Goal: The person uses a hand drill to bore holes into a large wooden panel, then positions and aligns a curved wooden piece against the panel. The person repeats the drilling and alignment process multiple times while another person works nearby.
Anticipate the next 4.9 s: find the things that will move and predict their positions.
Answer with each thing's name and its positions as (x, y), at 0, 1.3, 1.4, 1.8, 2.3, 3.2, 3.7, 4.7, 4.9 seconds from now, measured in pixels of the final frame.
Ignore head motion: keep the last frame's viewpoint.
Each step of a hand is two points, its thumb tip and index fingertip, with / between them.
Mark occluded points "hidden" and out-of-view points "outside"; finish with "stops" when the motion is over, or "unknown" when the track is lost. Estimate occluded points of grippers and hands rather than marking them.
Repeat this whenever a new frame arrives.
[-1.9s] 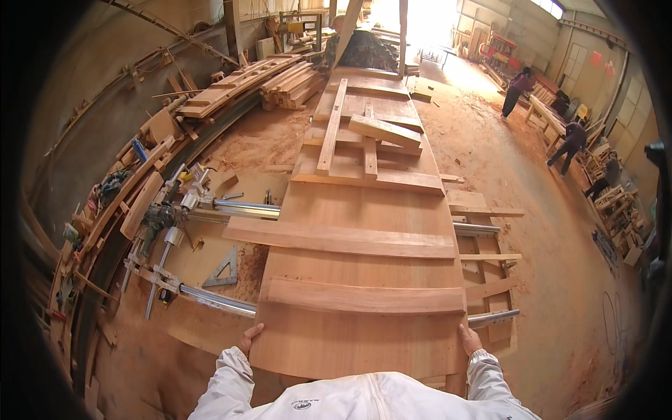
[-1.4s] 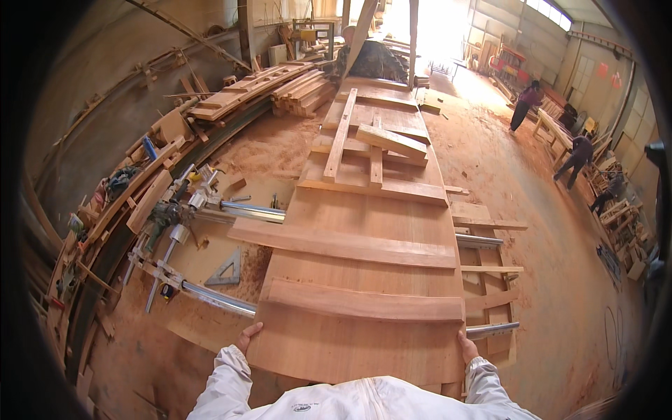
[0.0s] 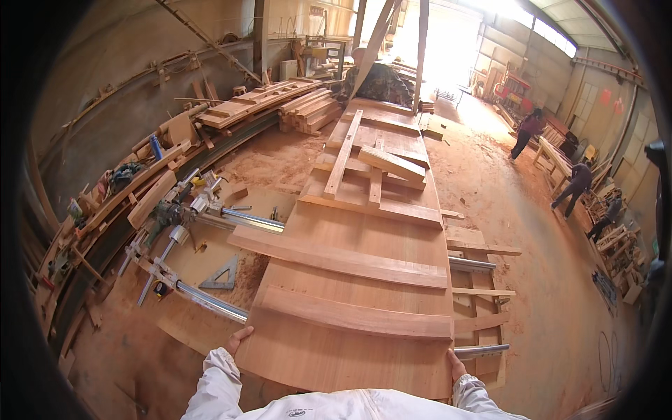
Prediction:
large wooden panel: (366, 228) (367, 230) (366, 231) (367, 231) (368, 232) (372, 232) (372, 231) (340, 251) (328, 252)
right hand: (449, 350)/(441, 351) (448, 350)/(439, 353) (447, 350)/(438, 353) (447, 350)/(438, 353) (448, 352)/(438, 354) (449, 354)/(445, 363) (458, 361)/(449, 368) (456, 369)/(453, 374) (455, 363)/(453, 369)

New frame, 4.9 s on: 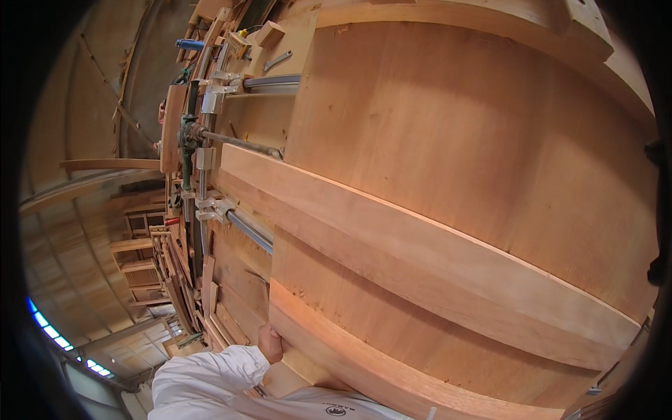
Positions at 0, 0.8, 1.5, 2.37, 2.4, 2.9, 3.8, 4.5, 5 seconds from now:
large wooden panel: (457, 110) (542, 125) (550, 128) (571, 146) (574, 151) (599, 209) (588, 178) (581, 183) (579, 178)
left hand: (274, 329)/(289, 322) (277, 298)/(293, 294) (286, 283)/(313, 278) (284, 276)/(305, 269) (284, 276)/(305, 269) (281, 282)/(304, 275) (288, 273)/(309, 268) (290, 287)/(295, 284) (292, 286)/(297, 286)
right hand: (528, 418)/(529, 409) (530, 405)/(524, 399) outside (492, 408)/(489, 392) (493, 410)/(489, 393) outside/(487, 406) outside/(498, 403) (505, 417)/(499, 398) (508, 409)/(499, 404)

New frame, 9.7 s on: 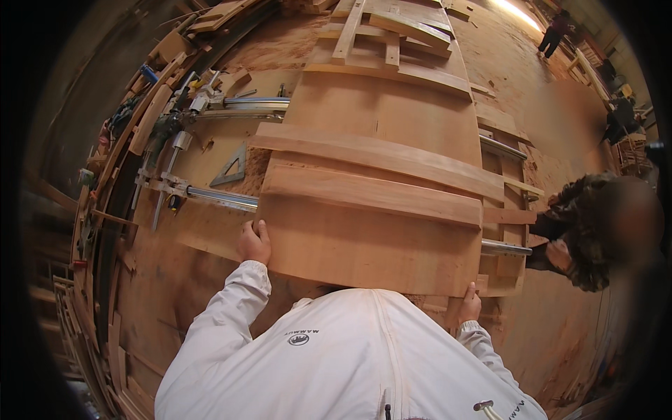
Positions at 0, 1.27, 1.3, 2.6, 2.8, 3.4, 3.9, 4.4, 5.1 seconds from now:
large wooden panel: (384, 103) (378, 106) (374, 105) (352, 101) (344, 92) (372, 106) (392, 116) (402, 117) (413, 118)
left hand: (261, 221)/(252, 221) (261, 221)/(252, 222) (261, 222)/(252, 222) (282, 229)/(278, 217) (270, 222)/(271, 214) (223, 122)/(233, 124) (247, 143)/(254, 147) (249, 148)/(255, 152) (246, 144)/(253, 153)
right hand: (473, 283)/(464, 291) (322, 257)/(319, 247) (312, 254)/(309, 245) (278, 234)/(280, 234) (283, 240)/(284, 239) (294, 257)/(297, 263) (291, 260)/(297, 271) (287, 260)/(296, 266) (289, 272)/(301, 272)

